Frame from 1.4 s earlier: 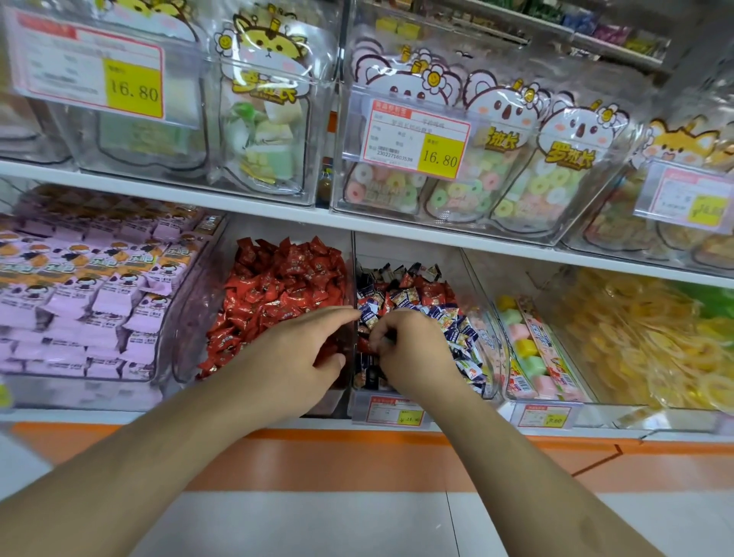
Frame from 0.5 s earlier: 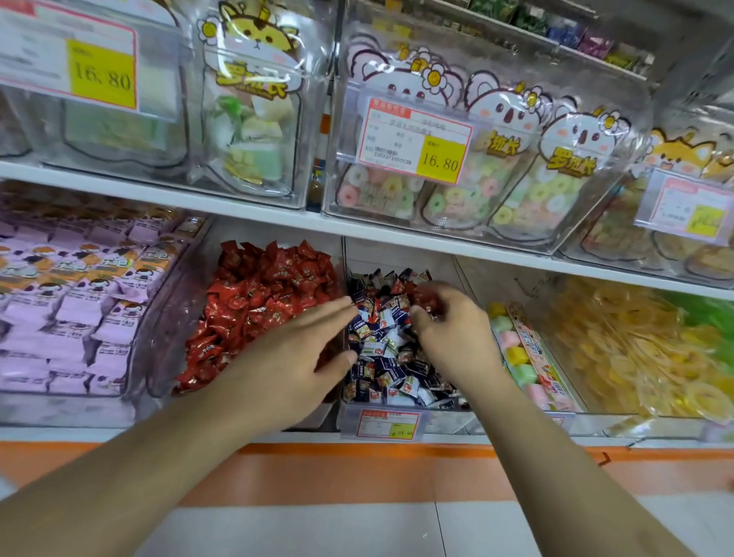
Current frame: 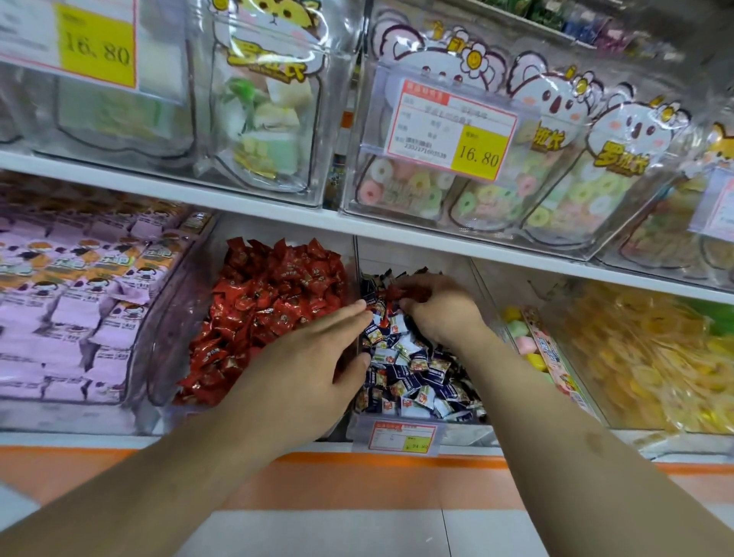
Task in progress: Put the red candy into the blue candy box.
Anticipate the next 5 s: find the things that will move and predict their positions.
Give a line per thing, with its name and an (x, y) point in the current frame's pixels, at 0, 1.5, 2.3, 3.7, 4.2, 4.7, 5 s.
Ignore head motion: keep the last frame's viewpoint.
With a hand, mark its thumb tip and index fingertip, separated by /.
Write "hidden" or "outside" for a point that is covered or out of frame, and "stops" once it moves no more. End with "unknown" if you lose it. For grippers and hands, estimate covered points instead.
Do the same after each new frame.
red wrapped candy: hidden hidden hidden (422, 295) (433, 306) hidden hidden
left hand: (372, 346)/(377, 289) (370, 350)/(382, 301) (326, 310)/(333, 301) (324, 327)/(338, 296) (301, 321)/(315, 314) (331, 329)/(353, 299) (360, 350)/(377, 305)
right hand: (403, 299)/(397, 284) (426, 305)/(425, 276) (417, 289)/(413, 282) (420, 297)/(414, 289) (426, 300)/(422, 292) (402, 295)/(391, 280) (394, 310)/(382, 293)

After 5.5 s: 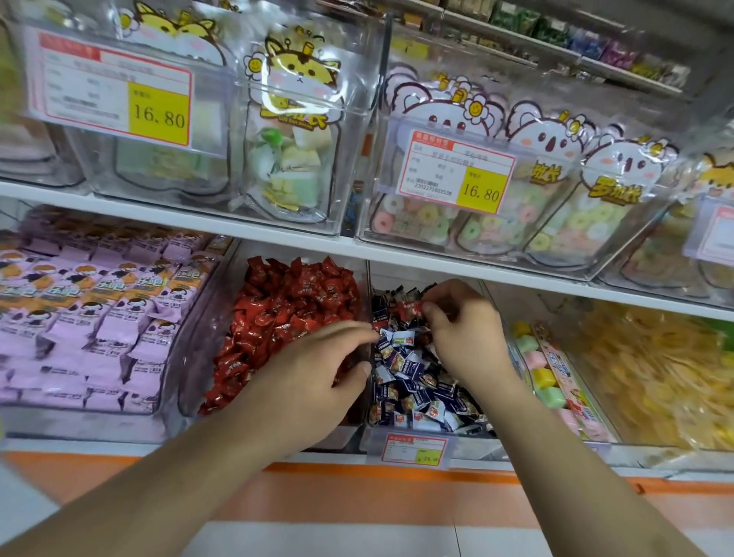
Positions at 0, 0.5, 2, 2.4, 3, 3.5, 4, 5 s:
red wrapped candy: hidden hidden hidden hidden hidden hidden (438, 323) (359, 309)
left hand: (370, 357)/(384, 321) (320, 331)/(315, 305) (375, 368)/(388, 319) (383, 346)/(372, 307) (327, 335)/(332, 296) (447, 371)/(447, 321) (435, 339)/(448, 316) (350, 308)/(355, 293)
right hand: (432, 305)/(425, 304) (425, 331)/(406, 319) (407, 328)/(399, 322) (406, 320)/(405, 312) (396, 340)/(385, 316) (520, 369)/(509, 352) (527, 378)/(514, 347) (523, 373)/(515, 336)

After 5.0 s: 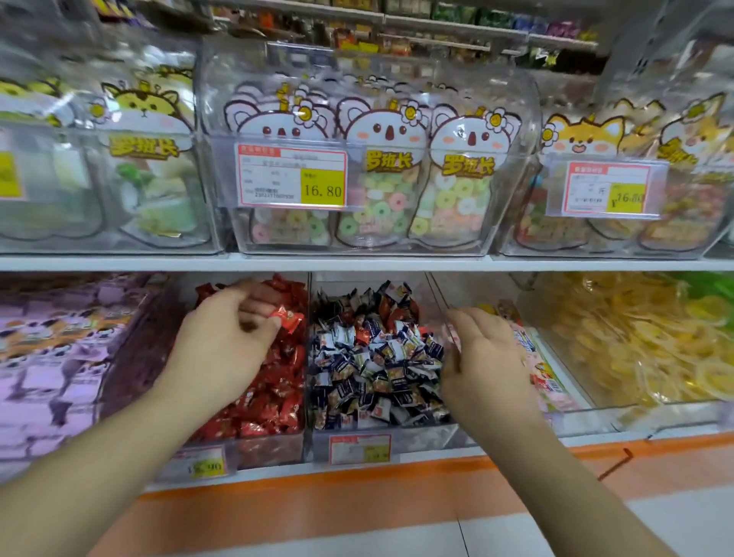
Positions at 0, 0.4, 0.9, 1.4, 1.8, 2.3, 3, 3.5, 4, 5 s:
red wrapped candy: (362, 335) (356, 334) (316, 309) hidden hidden hidden hidden hidden hidden hidden
red wrapped candy: hidden hidden hidden hidden hidden hidden (389, 311) (365, 319) hidden hidden
left hand: (278, 320)/(279, 304) (312, 367)/(312, 311) (254, 345)/(253, 314) (298, 356)/(305, 308) (293, 357)/(301, 313) (266, 349)/(265, 316) (309, 366)/(313, 311) (309, 365)/(311, 311) (270, 342)/(268, 299) (318, 378)/(325, 325)
right hand: (460, 355)/(451, 320) (362, 336)/(359, 317) (341, 313)/(332, 311) (347, 311)/(341, 303) (365, 298)/(360, 300) (367, 334)/(351, 332) (389, 321)/(378, 309) (375, 314)/(364, 303) (361, 317)/(342, 308) (373, 315)/(365, 317)

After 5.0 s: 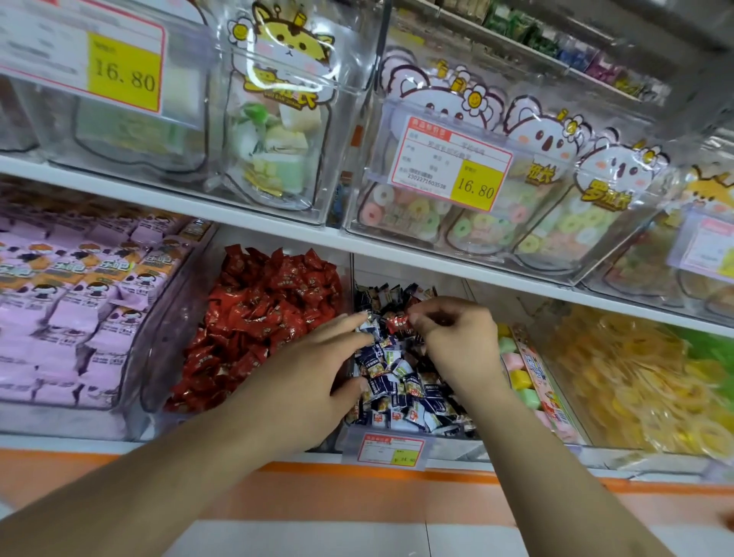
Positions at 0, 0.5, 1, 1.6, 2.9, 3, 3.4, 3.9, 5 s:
red wrapped candy: (397, 323) (329, 327) hidden hidden hidden hidden hidden hidden hidden
left hand: (370, 373)/(382, 319) (333, 328)/(334, 310) (374, 375)/(379, 308) (371, 373)/(375, 311) (457, 322)/(449, 289) (457, 328)/(448, 299) (468, 318)/(468, 312) (351, 330)/(360, 297) (367, 370)/(374, 306)
right hand: (418, 316)/(412, 317) (417, 338)/(402, 331) (407, 307)/(411, 288) (419, 306)/(413, 293) (506, 370)/(502, 355) (506, 371)/(502, 356) (509, 367)/(503, 354) (504, 371)/(510, 340) (397, 364)/(406, 337)

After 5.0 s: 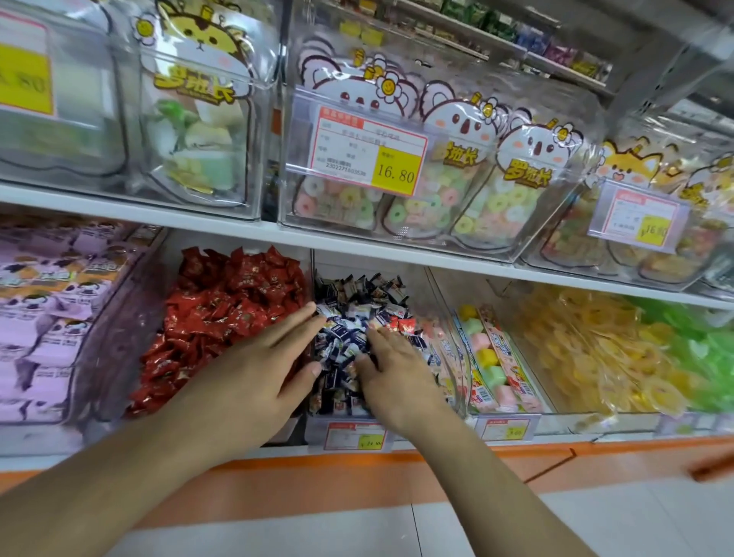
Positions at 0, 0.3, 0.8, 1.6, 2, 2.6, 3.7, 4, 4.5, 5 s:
red wrapped candy: (403, 326) (403, 326) (384, 330) hidden hidden hidden hidden hidden hidden hidden
red wrapped candy: hidden hidden hidden hidden hidden hidden (389, 330) (330, 356) hidden hidden
left hand: (322, 360)/(327, 297) (323, 360)/(329, 297) (322, 359)/(328, 295) (324, 358)/(328, 296) (334, 344)/(330, 289) (332, 364)/(335, 304) (335, 362)/(338, 321) (334, 338)/(338, 318) (334, 361)/(338, 299) (332, 360)/(340, 311)
right hand: (360, 352)/(370, 326) (353, 346)/(346, 317) (383, 342)/(388, 314) (402, 340)/(392, 343) (371, 314)/(371, 320) (384, 338)/(374, 326) (403, 321)/(394, 320) (341, 332)/(334, 334) (391, 335)/(391, 313) (385, 327)/(380, 332)

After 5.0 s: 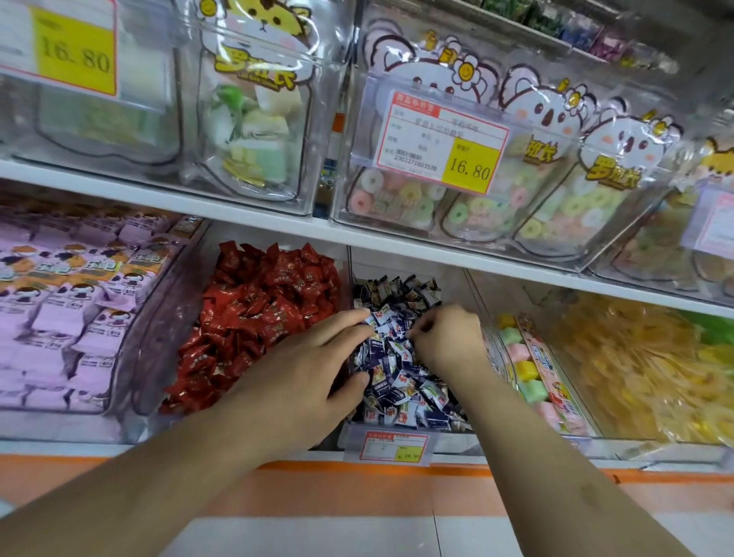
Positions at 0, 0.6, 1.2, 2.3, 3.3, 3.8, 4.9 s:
left hand: (373, 366)/(381, 314) (377, 346)/(376, 325) (426, 360)/(432, 323) (440, 305)/(443, 303) (372, 378)/(385, 331) (372, 380)/(384, 336) (368, 374)/(381, 330)
right hand: (420, 332)/(415, 337) (394, 335)/(387, 344) (508, 366)/(509, 353) (502, 365)/(510, 360) (444, 372)/(432, 371) (451, 351)/(448, 357) (446, 342)/(445, 349)

